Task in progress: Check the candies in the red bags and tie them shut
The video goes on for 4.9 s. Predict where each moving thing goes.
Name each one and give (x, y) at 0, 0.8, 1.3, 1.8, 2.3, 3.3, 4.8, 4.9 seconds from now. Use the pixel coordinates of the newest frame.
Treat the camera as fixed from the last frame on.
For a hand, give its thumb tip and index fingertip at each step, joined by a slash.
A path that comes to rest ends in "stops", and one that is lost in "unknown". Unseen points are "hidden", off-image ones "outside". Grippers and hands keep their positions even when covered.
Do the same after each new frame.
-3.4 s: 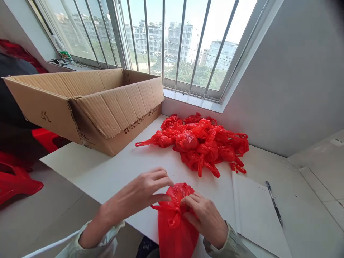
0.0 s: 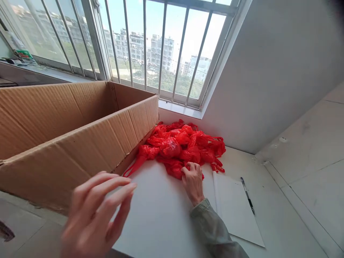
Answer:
red plastic candy bag: (178, 169) (183, 223) (177, 221) (181, 210) (178, 204) (185, 198) (184, 206) (183, 207)
left hand: (138, 200)/(150, 189) (178, 240)/(173, 237) (173, 209)/(176, 210) (170, 208)/(180, 200) (163, 200)/(161, 189) unknown
right hand: (186, 175)/(180, 174) (202, 213)/(194, 206) (194, 212)/(190, 211) (192, 214)/(189, 196) (213, 207)/(214, 202) (217, 206)/(207, 201) (189, 245)/(186, 251) (198, 250)/outside

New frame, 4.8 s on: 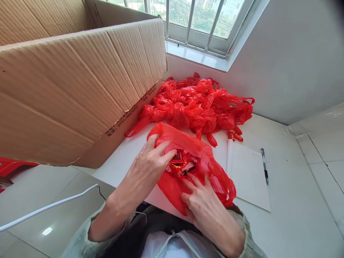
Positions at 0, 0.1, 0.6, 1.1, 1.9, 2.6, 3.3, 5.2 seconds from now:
red plastic candy bag: (187, 168) (185, 169) (185, 171) (184, 177) (184, 169) (185, 170) (177, 177) (187, 172)
small red wrapped candy: (238, 138) (238, 138) (238, 138) (238, 138) (238, 138) (238, 138) (184, 167) hidden
left hand: (169, 158)/(178, 155) (164, 155)/(173, 154) (165, 172)/(169, 173) (165, 183)/(161, 189) (168, 169)/(181, 163) (153, 165)/(164, 161) (150, 161)/(131, 138) (165, 165)/(170, 168)
right hand: (188, 199)/(185, 203) (196, 203)/(197, 212) (188, 176)/(181, 159) (213, 188)/(193, 177) (175, 169)/(170, 161) (257, 138)/(252, 137) (190, 173)/(187, 168) unknown

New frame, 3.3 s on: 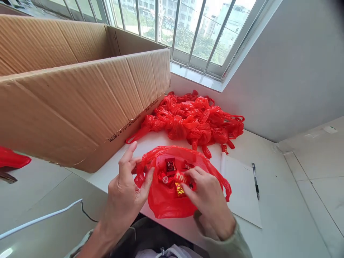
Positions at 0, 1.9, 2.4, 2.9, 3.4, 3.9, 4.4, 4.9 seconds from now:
red plastic candy bag: (175, 183) (183, 182) (188, 181) (188, 179) (193, 180) (192, 184) (189, 189) (187, 187)
left hand: (150, 167)/(137, 144) (163, 173)/(167, 176) (170, 177)/(174, 181) unknown

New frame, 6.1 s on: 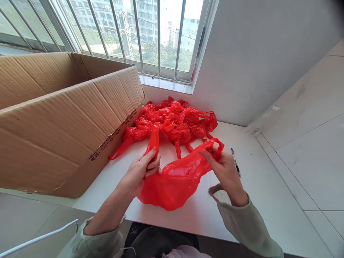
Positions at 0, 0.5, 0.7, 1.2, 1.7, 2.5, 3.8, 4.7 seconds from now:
red plastic candy bag: (172, 183) (178, 221) (181, 218) (170, 202) (159, 198) (166, 203) (166, 196) (166, 197)
left hand: (160, 150)/(155, 161) (177, 212)/(165, 212) (188, 231)/(168, 211) (178, 163)/(168, 183) (178, 191)/(174, 188) (165, 175)/(166, 182) (141, 188)/(128, 204) (165, 170)/(163, 181)
right hand: (204, 152)/(205, 161) (153, 183)/(165, 188) (150, 184)/(169, 183) (180, 165)/(180, 166) (171, 217)/(172, 221) (178, 171)/(173, 174) (192, 171)/(197, 182) (181, 168)/(181, 177)

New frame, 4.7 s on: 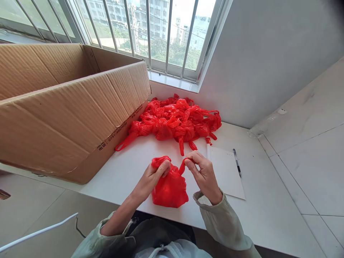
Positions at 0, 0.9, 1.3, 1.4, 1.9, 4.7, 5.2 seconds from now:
red plastic candy bag: (170, 186) (170, 191) (174, 192) (170, 195) (163, 191) outside hidden
left hand: (170, 162)/(167, 172) (173, 176)/(163, 179) (174, 188)/(164, 184) (171, 185)/(163, 184) (163, 173)/(170, 170) unknown
right hand: (185, 161)/(185, 169) (178, 181)/(176, 188) (182, 176)/(175, 176) (176, 174)/(169, 175) (168, 172)/(165, 173) outside/(20, 78) (164, 131)/(171, 116)

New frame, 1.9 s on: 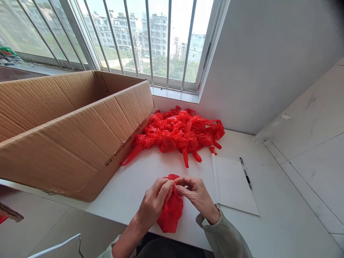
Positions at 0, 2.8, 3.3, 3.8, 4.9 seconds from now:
large open cardboard box: (78, 133) hidden hidden (91, 128) (91, 128)
red plastic candy bag: (170, 208) (20, 149) hidden hidden hidden
red plastic candy bag: hidden hidden (165, 140) (174, 180) (185, 206)
right hand: (175, 187)/(171, 188) (19, 96)/(46, 108) (168, 143)/(174, 129) (192, 172)/(183, 166) (212, 211)/(206, 190)

